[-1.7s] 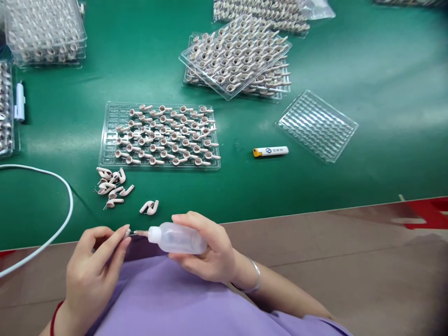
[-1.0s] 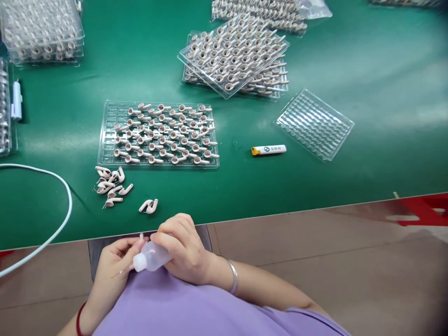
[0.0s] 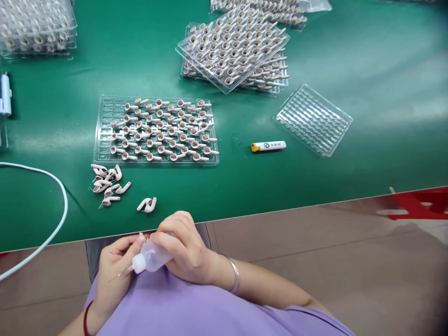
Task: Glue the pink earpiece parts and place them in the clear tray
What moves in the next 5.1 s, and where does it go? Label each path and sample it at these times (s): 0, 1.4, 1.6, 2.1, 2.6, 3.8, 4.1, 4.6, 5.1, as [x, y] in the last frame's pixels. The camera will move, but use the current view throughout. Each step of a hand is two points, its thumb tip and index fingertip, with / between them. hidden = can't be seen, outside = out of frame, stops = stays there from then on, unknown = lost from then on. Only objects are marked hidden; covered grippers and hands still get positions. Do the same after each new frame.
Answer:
translucent glue bottle: [153, 257] [194, 218] [201, 201] [201, 201] [203, 200] [174, 238] stops
pink earpiece shell: [141, 236] [142, 217] [122, 120] [115, 105] [116, 111] stops
pink earpiece shell: [151, 205] [151, 205] [151, 205] [151, 205] [151, 205] [124, 223] stops
left hand: [149, 242]/[148, 238] [141, 221]/[144, 217] [120, 124]/[123, 124] [120, 106]/[115, 105] [151, 189]/[148, 189] [117, 232]/[124, 220] stops
right hand: [160, 239]/[153, 242] [174, 224]/[184, 209] [179, 211]/[189, 194] [180, 210]/[192, 194] [181, 208]/[193, 192] [166, 253]/[166, 226] [165, 253]/[163, 225] [166, 252]/[163, 225] [170, 252]/[167, 224]

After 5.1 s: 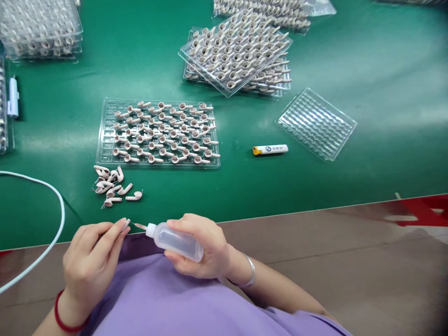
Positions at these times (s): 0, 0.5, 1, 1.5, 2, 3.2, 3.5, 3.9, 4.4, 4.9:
translucent glue bottle: [176, 241] [154, 266] [153, 260] [154, 263] [177, 257] [187, 272] [191, 279] [206, 196] [212, 199] [212, 199]
pink earpiece shell: [127, 222] [137, 245] [140, 240] [139, 241] [146, 266] [151, 276] [148, 273] [144, 258] [155, 271] [153, 273]
left hand: [119, 232]/[126, 220] [143, 250]/[145, 251] [145, 242]/[146, 247] [144, 245]/[146, 250] [143, 266]/[153, 261] [141, 278]/[159, 270] [140, 277]/[158, 266] [144, 264]/[154, 256] [151, 274]/[168, 268] [148, 274]/[170, 272]
right hand: [170, 253]/[168, 225] [157, 253]/[145, 245] [158, 245]/[150, 243] [155, 248]/[149, 244] [156, 276]/[160, 251] [160, 285]/[169, 263] [161, 290]/[168, 265] [184, 210]/[198, 182] [169, 279]/[172, 289] [166, 276]/[171, 288]

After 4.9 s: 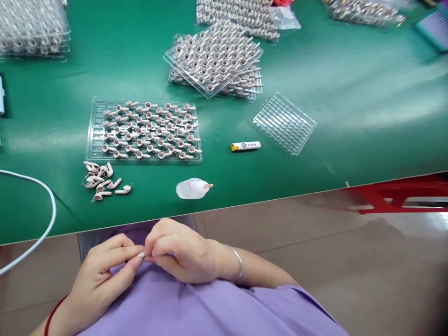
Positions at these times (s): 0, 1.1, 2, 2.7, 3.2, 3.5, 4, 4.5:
pink earpiece shell: [141, 256] [141, 253] [139, 251] [139, 253] [140, 255] [139, 254] [141, 244] [140, 240]
left hand: [137, 259]/[156, 254] [140, 259]/[157, 251] [136, 255]/[131, 221] [134, 256]/[125, 222] [133, 260]/[135, 242] [131, 258]/[136, 246] [105, 243]/[108, 240] [130, 244]/[135, 232]
right hand: [152, 257]/[155, 265] [152, 262]/[151, 254] [150, 253]/[143, 251] [150, 256]/[144, 254] [148, 265]/[151, 242] [144, 268]/[151, 236] [147, 255]/[152, 225] [143, 250]/[151, 222]

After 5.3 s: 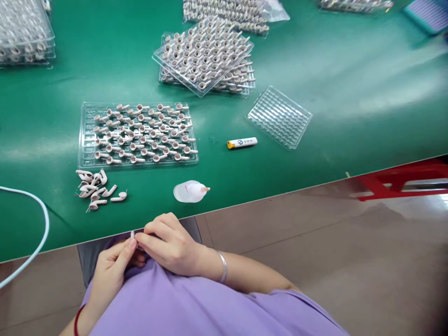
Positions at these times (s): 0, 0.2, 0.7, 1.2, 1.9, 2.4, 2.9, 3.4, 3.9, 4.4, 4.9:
pink earpiece shell: [133, 237] [134, 237] [135, 236] [140, 249] [139, 250] [133, 246] [140, 255] [146, 251] [145, 250] [148, 250] [143, 247]
left hand: [135, 243]/[144, 247] [139, 242]/[146, 246] [139, 238]/[145, 254] [136, 253]/[142, 247] [135, 253]/[141, 248] [133, 250]/[135, 244] [135, 252]/[142, 253] [142, 252]/[145, 252] [141, 252]/[143, 252] [141, 253]/[147, 250] [134, 252]/[143, 242]
right hand: [141, 241]/[139, 238] [144, 239]/[141, 238] [145, 238]/[141, 236] [148, 247]/[147, 249] [148, 248]/[150, 249] [183, 207]/[215, 180] [144, 248]/[151, 260] [151, 223]/[150, 257] [154, 226]/[151, 256] [146, 230]/[153, 261] [236, 211]/[224, 221]

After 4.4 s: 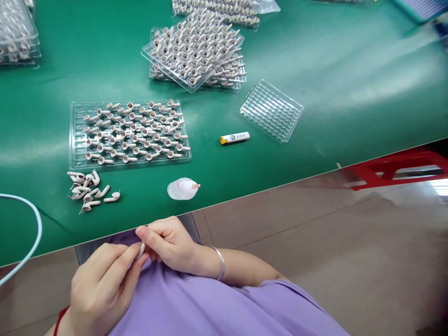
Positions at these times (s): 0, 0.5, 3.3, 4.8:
pink earpiece shell: [141, 250] [136, 247] outside [18, 298]
white pen-shaped tool: hidden hidden outside [40, 277]
left hand: [135, 253]/[140, 250] [128, 253]/[136, 243] outside [10, 293]/[30, 271]
right hand: [139, 230]/[147, 260] [226, 208]/[215, 217] outside [17, 311]/[61, 272]

